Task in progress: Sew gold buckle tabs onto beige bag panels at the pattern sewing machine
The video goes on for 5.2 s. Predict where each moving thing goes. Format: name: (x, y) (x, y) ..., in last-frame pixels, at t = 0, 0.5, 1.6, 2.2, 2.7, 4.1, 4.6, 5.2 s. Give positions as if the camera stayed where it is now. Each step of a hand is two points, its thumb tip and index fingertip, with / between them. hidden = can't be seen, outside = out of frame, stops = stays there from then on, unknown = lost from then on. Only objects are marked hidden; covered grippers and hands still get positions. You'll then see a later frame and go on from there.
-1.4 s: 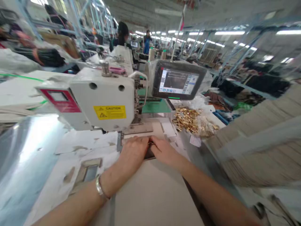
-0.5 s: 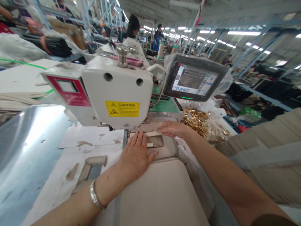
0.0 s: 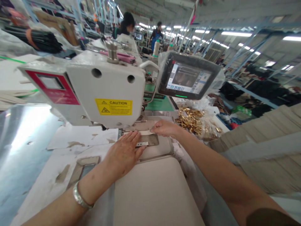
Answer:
beige bag panel: (158, 143) (157, 143) (153, 145) (153, 145) (153, 145) (148, 143) (141, 143) (115, 144)
beige tab with gold buckle: (149, 132) (151, 132) (153, 131) (153, 131) (152, 132) (150, 133) (144, 133) (122, 134)
left hand: (144, 147)/(141, 134) (144, 145)/(141, 135) (142, 145)/(141, 136) (141, 146)/(141, 136) (142, 145)/(141, 136) (131, 147)/(128, 139) (121, 147)/(117, 140) (95, 149)/(89, 142)
right hand: (151, 132)/(155, 133) (154, 132)/(160, 133) (157, 132)/(160, 128) (157, 131)/(160, 129) (158, 133)/(160, 133) (158, 133)/(160, 133) (151, 133)/(153, 134) (129, 135)/(131, 136)

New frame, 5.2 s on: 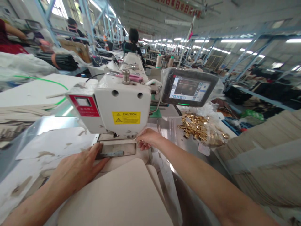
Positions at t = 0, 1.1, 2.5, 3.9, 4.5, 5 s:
beige bag panel: (123, 151) (151, 146) outside hidden hidden hidden
beige tab with gold buckle: (129, 141) (155, 137) outside hidden hidden hidden
beige bag panel: (120, 198) (120, 198) (120, 198) (120, 198) (180, 207) (180, 201)
left hand: (107, 155)/(102, 148) (130, 153)/(129, 154) unknown
right hand: (136, 142)/(138, 143) (161, 137)/(162, 137) outside (209, 160)/(205, 155) (182, 179)/(181, 156) (211, 190)/(197, 184)

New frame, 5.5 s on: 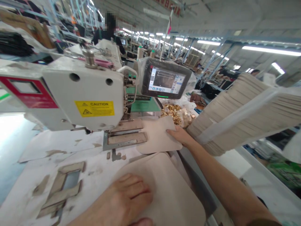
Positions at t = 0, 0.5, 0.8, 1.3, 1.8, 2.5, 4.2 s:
beige bag panel: (158, 135) (137, 140) (136, 140) (136, 140) (136, 139) (139, 138) (138, 135)
left hand: (154, 216)/(158, 202) (130, 190)/(124, 163) (130, 188)/(124, 163) (126, 186)/(126, 161) (125, 184)/(127, 160) (125, 184)/(126, 161) (117, 177)/(120, 167)
right hand: (165, 131)/(166, 131) (145, 129)/(144, 130) (144, 130)/(143, 129) (157, 142)/(152, 134) (161, 154)/(154, 147) (161, 154)/(155, 149) (166, 126)/(164, 125)

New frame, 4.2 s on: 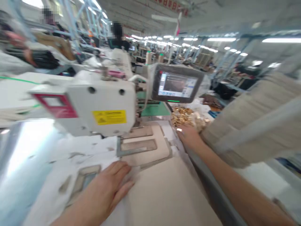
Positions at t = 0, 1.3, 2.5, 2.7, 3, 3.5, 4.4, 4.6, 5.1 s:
beige tab with gold buckle: (180, 130) (167, 130) (158, 144) (155, 143) (155, 146) (154, 141) (146, 138) (147, 138) (149, 138)
left hand: (131, 184)/(133, 173) (118, 158)/(121, 151) (147, 150)/(150, 152) (144, 149)/(147, 151) (146, 154)/(150, 154) (142, 148)/(146, 142) (144, 153)/(140, 140) stops
right hand: (179, 131)/(176, 130) (167, 133)/(166, 133) (159, 140)/(160, 140) (159, 142)/(155, 144) (160, 150)/(153, 141) (158, 143)/(158, 145) (151, 135)/(152, 139) (150, 136)/(152, 139) (154, 137)/(159, 140)

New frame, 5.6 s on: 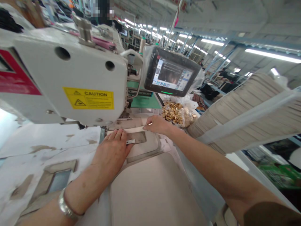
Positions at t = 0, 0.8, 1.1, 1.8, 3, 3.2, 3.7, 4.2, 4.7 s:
beige bag panel: (140, 143) (140, 143) (140, 143) (140, 143) (130, 144) (122, 145) (96, 150) (112, 143) (130, 140)
beige tab with gold buckle: (140, 129) (140, 129) (140, 129) (141, 130) (132, 130) (125, 132) (105, 134) (117, 128) (135, 128)
left hand: (129, 145)/(126, 135) (130, 145)/(126, 135) (130, 145)/(126, 135) (135, 144)/(136, 133) (112, 147)/(104, 143) (104, 148)/(94, 145) (80, 151)/(62, 149) (91, 145)/(83, 142) (105, 149)/(104, 153)
right hand: (144, 129)/(148, 130) (142, 128)/(147, 126) (143, 129)/(146, 126) (141, 131)/(146, 130) (140, 131)/(142, 131) (133, 131)/(136, 133) (114, 134)/(115, 135) (125, 129)/(126, 131) (141, 128)/(143, 128)

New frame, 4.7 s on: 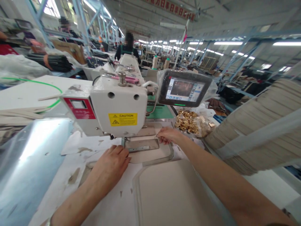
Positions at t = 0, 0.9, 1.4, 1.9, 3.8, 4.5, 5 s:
beige bag panel: (148, 149) (164, 145) outside hidden hidden hidden hidden
beige tab with gold buckle: (151, 137) (170, 133) outside hidden hidden hidden hidden
beige bag panel: (174, 195) (174, 195) (189, 193) (205, 162) (154, 145) (152, 148) (152, 148)
left hand: (129, 156)/(127, 160) (161, 180)/(168, 180) (157, 185)/(167, 187) (172, 206)/(175, 200) (146, 186)/(145, 168) (151, 192)/(147, 172) (153, 190)/(148, 171)
right hand: (157, 137)/(159, 137) (170, 136)/(171, 136) (291, 211)/(295, 201) (220, 150)/(215, 148) (173, 152)/(171, 137) (178, 168)/(171, 156) (179, 167)/(170, 156)

